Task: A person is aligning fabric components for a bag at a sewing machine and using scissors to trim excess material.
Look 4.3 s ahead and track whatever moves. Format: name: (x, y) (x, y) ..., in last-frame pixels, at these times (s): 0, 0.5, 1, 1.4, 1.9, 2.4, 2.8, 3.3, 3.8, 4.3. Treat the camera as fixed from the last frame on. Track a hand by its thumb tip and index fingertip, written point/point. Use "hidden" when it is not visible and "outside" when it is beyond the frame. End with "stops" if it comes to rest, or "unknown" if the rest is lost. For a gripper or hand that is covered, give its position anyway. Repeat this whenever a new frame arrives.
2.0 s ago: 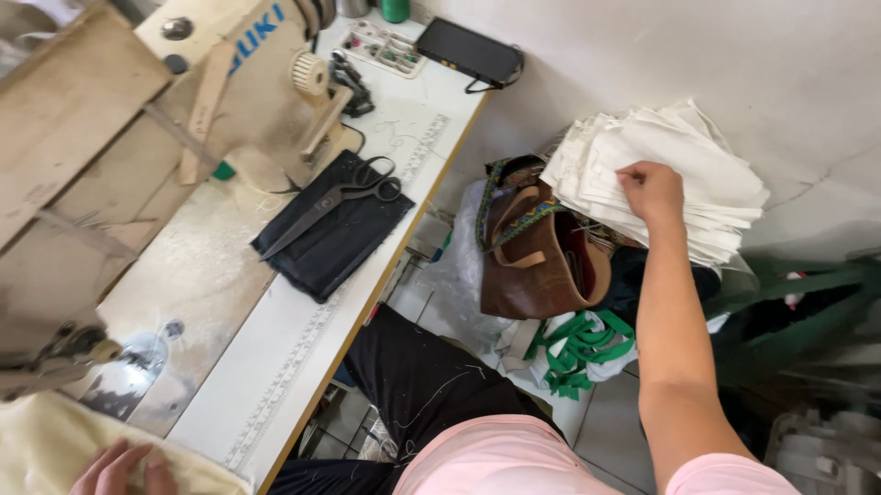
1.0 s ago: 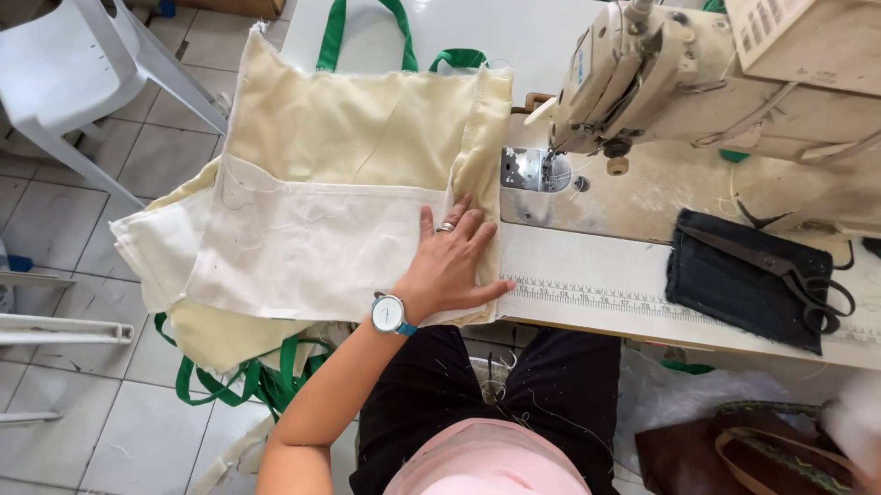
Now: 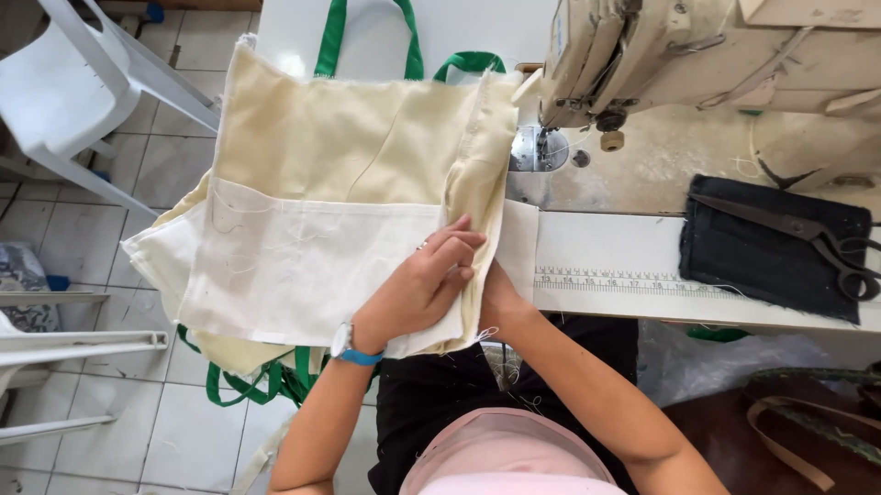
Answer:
cream tote bag with white pocket and green handles: (351, 206) (359, 208) (356, 208) (357, 202) (355, 209) (352, 203) (385, 206) (384, 205) (384, 201) (368, 220)
white fabric piece: (515, 250) (525, 262) (521, 256) (520, 257) (519, 261) (518, 242) (541, 213) hidden hidden hidden
left hand: (470, 271)/(466, 269) (493, 285)/(495, 263) (488, 282)/(490, 262) (486, 280)/(488, 263) (484, 280)/(484, 263) (483, 259)/(487, 256) (520, 259)/(522, 237) (513, 231)/(520, 206) (518, 182)/(511, 175) (485, 193)/(481, 180)
right hand: (436, 293)/(433, 270) (517, 222)/(522, 204) (520, 200)/(516, 189) (534, 191)/(529, 182) (520, 203)/(513, 198) (507, 262)/(509, 222) (521, 266)/(522, 235) (524, 270)/(527, 279) (527, 271)/(525, 274) (516, 283)/(525, 209)

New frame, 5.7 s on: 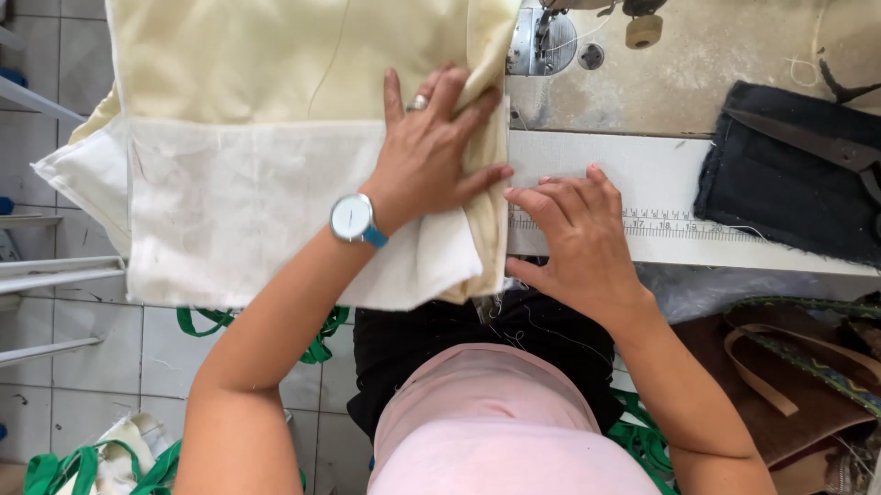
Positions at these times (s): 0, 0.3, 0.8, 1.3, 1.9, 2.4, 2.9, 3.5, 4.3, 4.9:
cream tote bag with white pocket and green handles: (311, 127) (303, 91) (306, 85) (308, 78) (314, 56) (319, 53) (311, 96) (300, 119) (317, 124) (316, 121)
left hand: (514, 168)/(498, 91) (514, 121)/(492, 40) (512, 124)/(493, 40) (513, 124)/(489, 32) (510, 134)/(496, 24) (492, 84)/(501, 12) (495, 99)/(489, 29) (477, 66)/(495, 73) (466, 63)/(473, 61) (470, 56)/(472, 64)
right hand: (508, 259)/(515, 201) (494, 229)/(496, 206) (476, 239)/(468, 226) (470, 257)/(459, 259) (479, 244)/(483, 212) (485, 229)/(469, 220) (501, 235)/(488, 237) (519, 244)/(508, 248) (520, 246)/(512, 256) (530, 247)/(508, 259)

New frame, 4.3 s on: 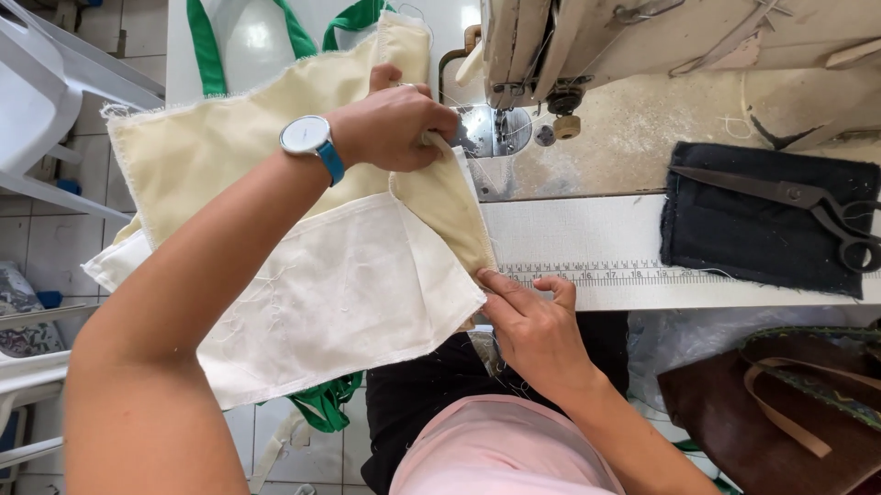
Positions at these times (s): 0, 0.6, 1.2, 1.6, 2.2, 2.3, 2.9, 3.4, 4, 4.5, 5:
cream tote bag with white pocket and green handles: (310, 213) (310, 209) (304, 204) (304, 203) (333, 163) stops
left hand: (431, 149)/(438, 147) (437, 142)/(439, 148) (447, 152)/(470, 138) (462, 192)/(444, 169) (488, 170)/(475, 149) (492, 168)/(481, 142) (496, 177)/(491, 138) (492, 174)/(489, 136) (491, 164)/(482, 134) (491, 178)/(482, 142) (489, 313)/(497, 273)
right hand: (496, 301)/(489, 311) (505, 301)/(486, 314) (494, 305)/(489, 316) (489, 305)/(484, 305) (487, 291)/(486, 285) (486, 290)/(487, 282) (539, 148)/(538, 121) (530, 113)/(537, 104) outside (846, 156)/outside (564, 269)/(539, 266)

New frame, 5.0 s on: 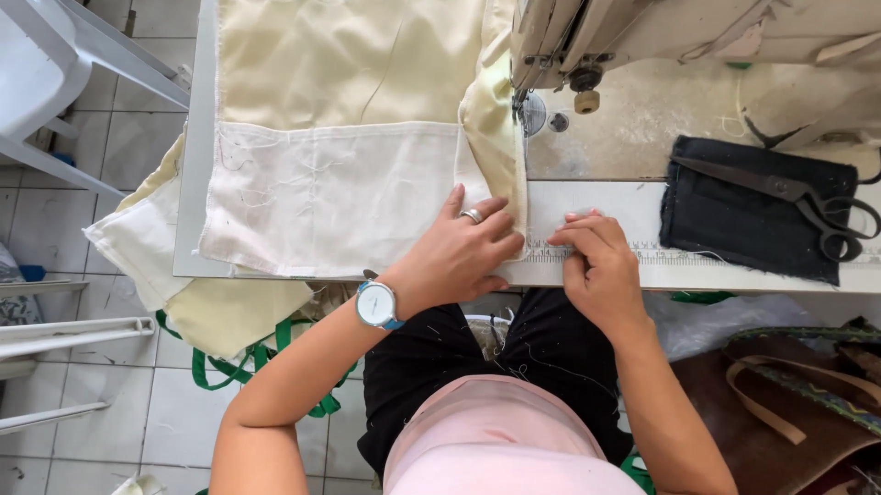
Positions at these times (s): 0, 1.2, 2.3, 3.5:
cream tote bag with white pocket and green handles: (366, 127) (361, 123) (355, 35) (344, 25)
left hand: (500, 287)/(511, 246) (500, 268)/(515, 241) (496, 166)/(510, 143) (499, 134)/(493, 114)
right hand: (575, 245)/(552, 241) (546, 252)/(518, 233) (544, 169)/(520, 141) (809, 155)/(878, 123)

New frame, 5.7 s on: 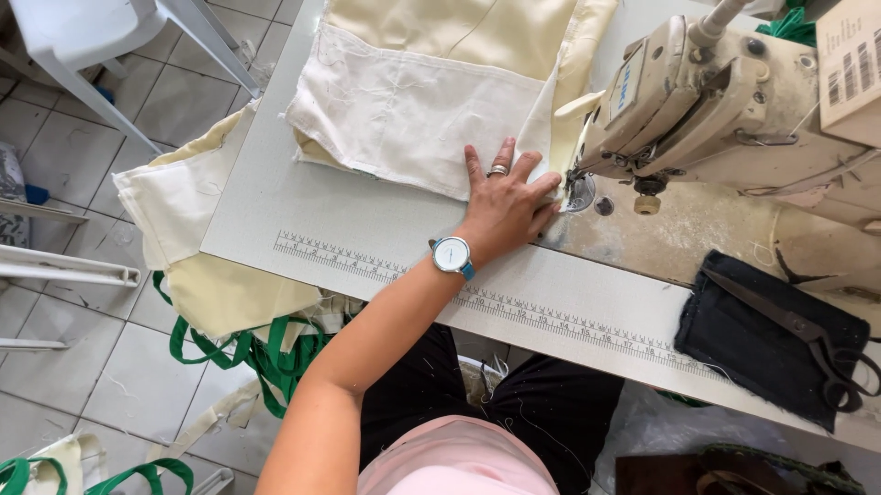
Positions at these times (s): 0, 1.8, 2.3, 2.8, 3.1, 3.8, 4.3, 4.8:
cream tote bag with white pocket and green handles: (440, 76) (539, 60) stops
cream tote bag with white pocket and green handles: hidden outside (146, 429) (422, 139) (416, 156) (63, 278) (274, 188) (355, 223)
left hand: (555, 208)/(555, 184) outside unknown

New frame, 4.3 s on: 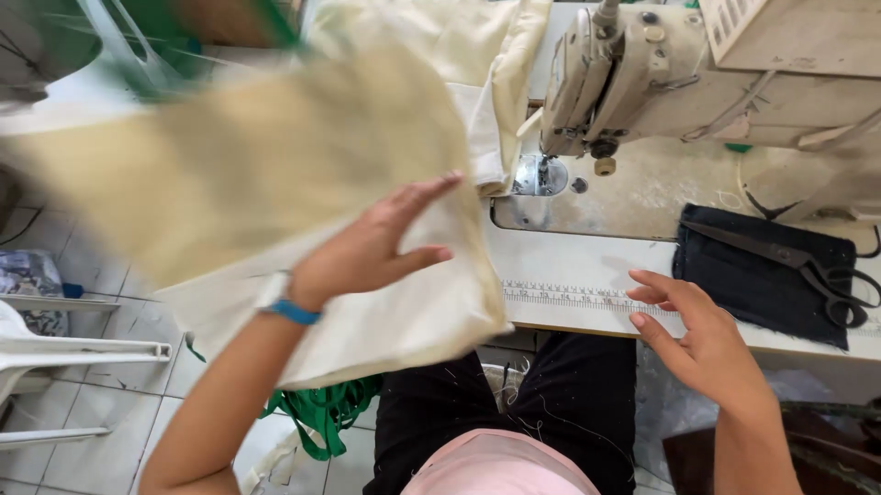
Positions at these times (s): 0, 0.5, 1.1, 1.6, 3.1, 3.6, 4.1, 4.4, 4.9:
cream tote bag with white pocket and green handles: (289, 220) (372, 242) (362, 234) (371, 226) (485, 200) (394, 198) stops
white fabric piece: hidden hidden hidden hidden outside outside outside outside (578, 417)
left hand: (449, 254)/(455, 178) (451, 258)/(444, 250) (415, 239)/(432, 208) (492, 253)/(494, 208) (501, 216)/(517, 199) unknown
right hand: (639, 318)/(632, 274) (539, 322)/(528, 296) (500, 332)/(486, 290) (504, 321)/(498, 287) outside outside outside outside (592, 429)/(588, 405)

